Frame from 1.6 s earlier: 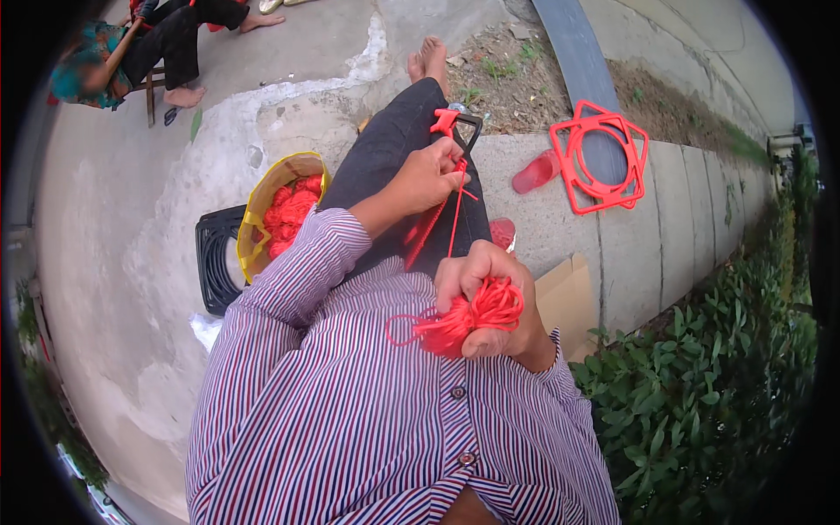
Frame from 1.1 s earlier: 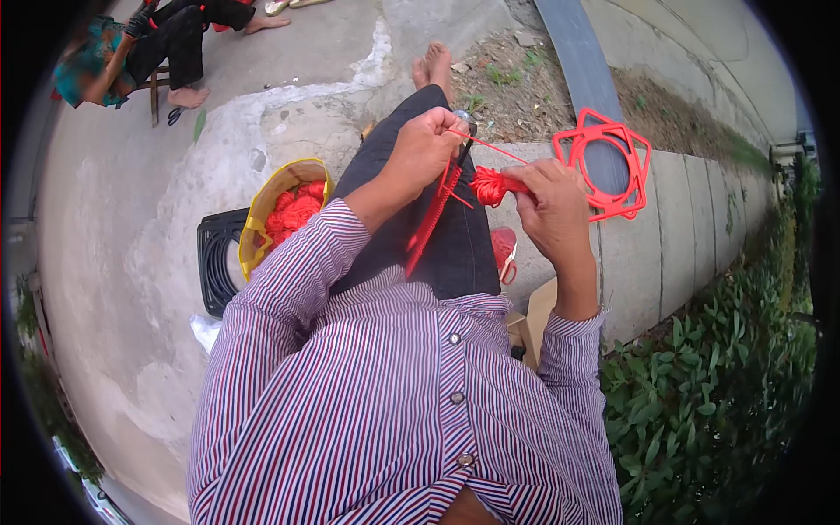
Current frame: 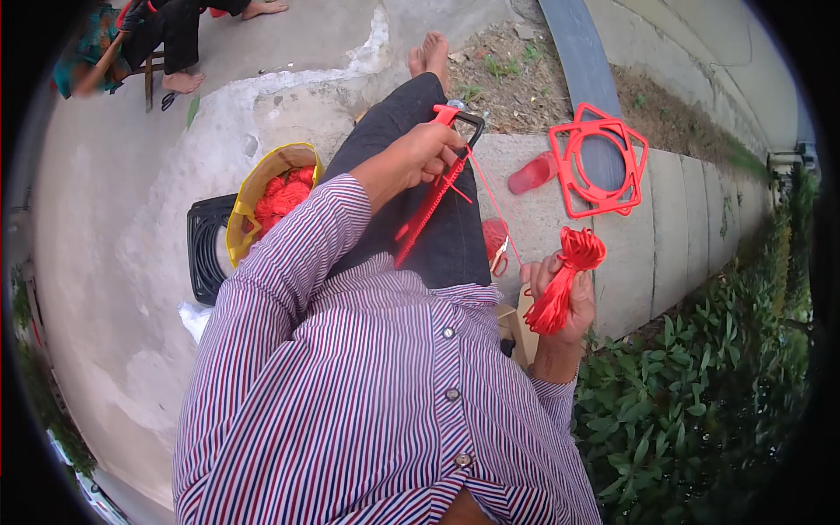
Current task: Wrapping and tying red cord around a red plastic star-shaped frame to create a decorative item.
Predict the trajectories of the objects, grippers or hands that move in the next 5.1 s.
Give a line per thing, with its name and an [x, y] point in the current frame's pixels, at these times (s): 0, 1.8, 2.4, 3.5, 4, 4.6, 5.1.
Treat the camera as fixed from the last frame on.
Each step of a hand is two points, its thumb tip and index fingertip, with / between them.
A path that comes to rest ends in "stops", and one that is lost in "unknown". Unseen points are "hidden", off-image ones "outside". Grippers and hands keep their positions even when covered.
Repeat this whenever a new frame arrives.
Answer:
bundle of red cord: [566, 277] [462, 150] [503, 160] [509, 229] [483, 162] [570, 193] [565, 267]
red and black cord-wrapped plastic frame: [440, 186] [423, 209] [436, 186] [439, 198] [431, 187] [436, 189] [439, 187]
left hand: [461, 137]/[450, 144] [462, 152]/[473, 123] [448, 131]/[451, 107] [468, 179]/[466, 153] [451, 109]/[456, 121] [476, 117]/[470, 132] [460, 153]/[458, 157]
right hand: [585, 272]/[556, 260] [493, 187]/[454, 176] [511, 174]/[522, 165] [496, 221]/[500, 198] [492, 171]/[498, 153] [577, 198]/[564, 171] [576, 263]/[565, 253]

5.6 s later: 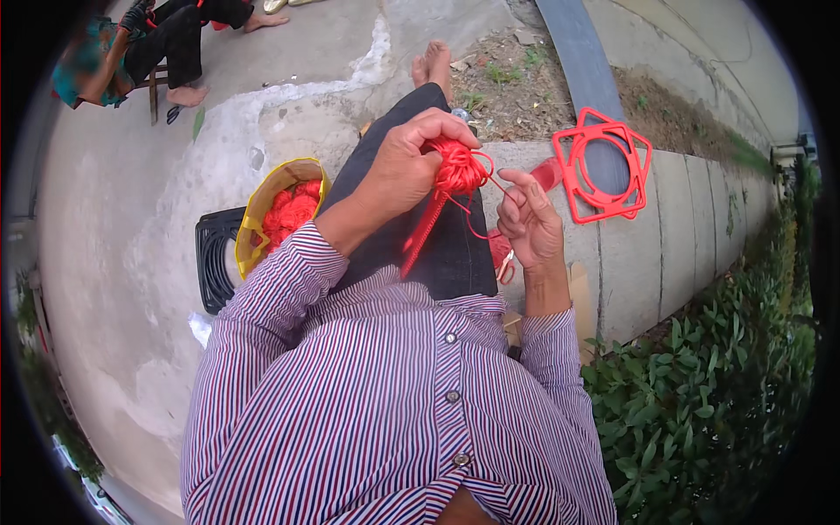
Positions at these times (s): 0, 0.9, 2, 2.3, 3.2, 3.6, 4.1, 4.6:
bundle of red cord: [455, 168] [464, 363] [451, 146] [549, 182] [489, 193] [462, 155] [478, 267] [602, 390]
red and black cord-wrapped plastic frame: [430, 213] [437, 213] [434, 206] [442, 199] [451, 143] [441, 201] [440, 206] [435, 212]
left hand: [457, 156]/[472, 138] [465, 187]/[463, 169] [451, 122]/[446, 140] [465, 127]/[462, 147] [486, 208]/[498, 179] [451, 139]/[460, 128] [467, 184]/[460, 175] [474, 169]/[468, 161]
right hand: [533, 185]/[501, 177] [476, 389]/[468, 327] [465, 165]/[475, 134] [566, 169]/[556, 153] [518, 210]/[479, 204] [462, 164]/[468, 141] [498, 291]/[506, 266] [612, 403]/[637, 368]

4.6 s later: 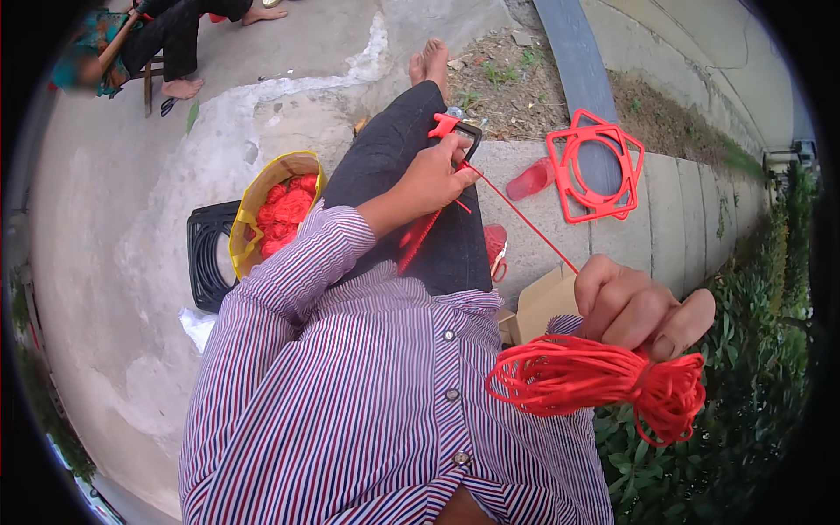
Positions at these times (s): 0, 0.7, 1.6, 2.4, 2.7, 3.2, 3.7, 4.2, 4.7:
bundle of red cord: [604, 381] [476, 148] [531, 236] [488, 149] [515, 280] [606, 318] [447, 137] [624, 270] [525, 237]
red and black cord-wrapped plastic frame: [433, 207] [433, 200] [433, 200] [438, 200] [434, 208] [426, 213] [431, 194] [441, 194] [456, 146]
left hand: [472, 166]/[466, 158] [471, 117]/[476, 140] [497, 210]/[483, 195] [455, 144]/[459, 123] [462, 182]/[464, 163] [468, 130]/[463, 126] [443, 104]/[440, 124] [465, 133]/[459, 148] [492, 223]/[486, 203]
right hand: [615, 394]/[637, 359] [468, 161]/[484, 132] [557, 225]/[532, 210] [483, 162]/[495, 147] [530, 305]/[540, 275] [575, 346]/[620, 284] [468, 160]/[484, 131] [646, 263]/[623, 255] [548, 221]/[520, 212]

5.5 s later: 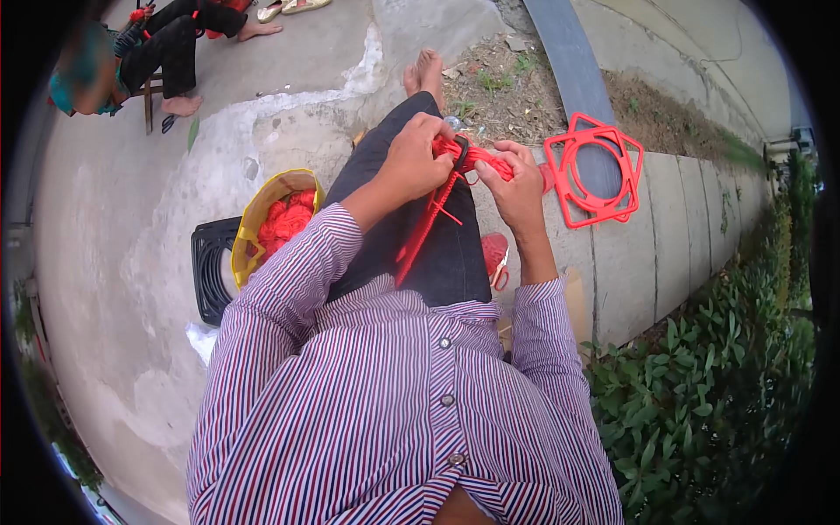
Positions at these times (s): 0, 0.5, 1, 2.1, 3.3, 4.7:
bundle of red cord: [479, 157] [464, 338] [492, 180] [606, 280] [495, 159] [553, 410]
left hand: [444, 154]/[444, 136] [463, 188]/[459, 174] [447, 121]/[446, 131] [460, 158]/[453, 167] [452, 164]/[448, 149] [474, 184]/[470, 173]
right hand: [480, 166]/[492, 160] [452, 370]/[481, 325] [507, 195]/[511, 179] [622, 272]/[610, 250] [484, 161]/[491, 154] [632, 437]/[577, 379]

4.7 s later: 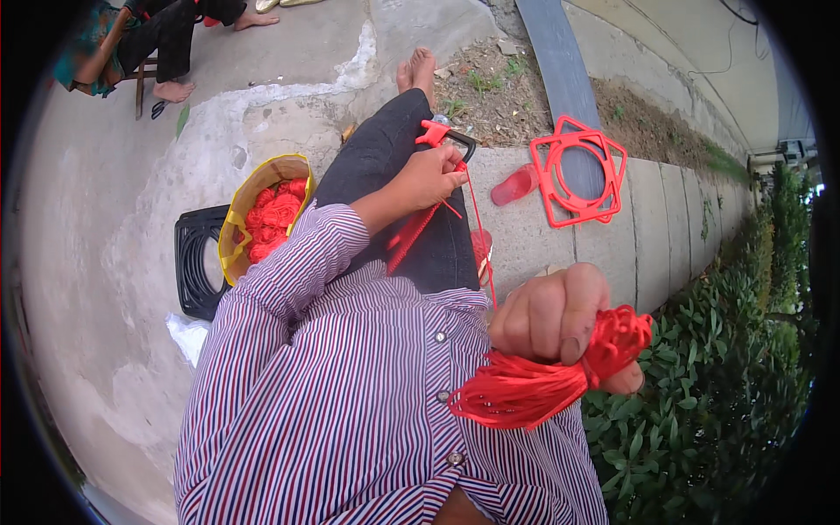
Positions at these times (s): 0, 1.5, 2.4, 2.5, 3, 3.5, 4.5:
bundle of red cord: [558, 375] [586, 289] [474, 243] [473, 236] [457, 211] [404, 142] [485, 295]
red and black cord-wrapped plastic frame: [428, 207] [427, 186] [425, 165] [414, 169] stops
left hand: [464, 177]/[460, 166] [445, 152]/[443, 155] [423, 165]/[420, 178] [410, 164]/[409, 179] [444, 200]/[444, 205] [399, 136]/[414, 122] [429, 189]/[428, 169]
right hand: [634, 399]/[580, 342] [595, 286]/[580, 286] [465, 243]/[467, 232] [473, 232]/[468, 224] [472, 197]/[447, 196] [484, 171]/[464, 160] [495, 293]/[471, 258]

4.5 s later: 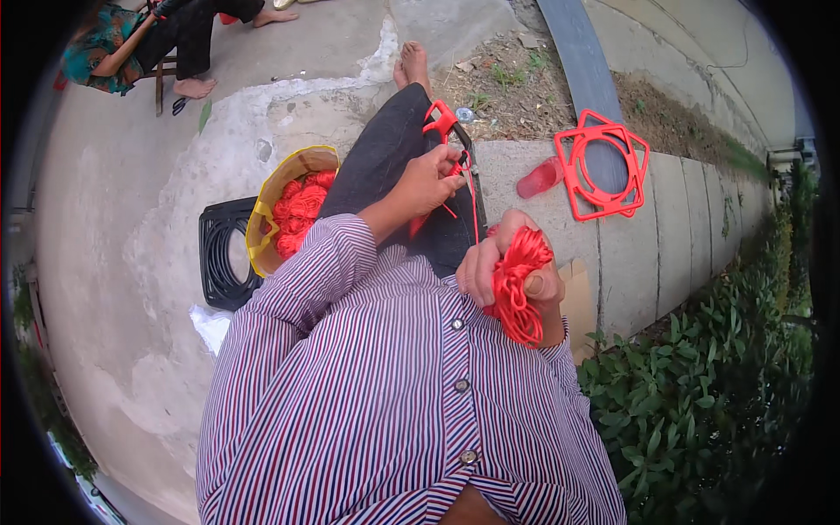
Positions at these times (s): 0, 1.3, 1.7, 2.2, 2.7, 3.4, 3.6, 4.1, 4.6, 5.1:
bundle of red cord: [517, 282] [457, 157] [568, 258] [516, 224] [447, 166] [501, 242] [479, 261] [519, 260] [436, 149] [563, 190]
red and black cord-wrapped plastic frame: [448, 164] [447, 179] [446, 173] [450, 143] [442, 182] [451, 155] [452, 155] [449, 140] [435, 179] [450, 180]
left hand: [457, 180]/[455, 161] [457, 134]/[449, 149] [459, 156]/[452, 158] [495, 215]/[495, 190] [437, 153]/[450, 139] [463, 190]/[461, 173] [462, 188]/[462, 169] [462, 156]/[459, 144] [437, 127]/[431, 144] [465, 150]/[458, 164]
right hand: [527, 280]/[503, 246] [464, 170]/[475, 142] [589, 241]/[563, 229] [541, 202]/[512, 197] [459, 169]/[458, 150] [508, 232]/[516, 211] [476, 268]/[466, 232] [523, 261]/[544, 225] [461, 163]/[469, 140] [577, 174]/[562, 166]

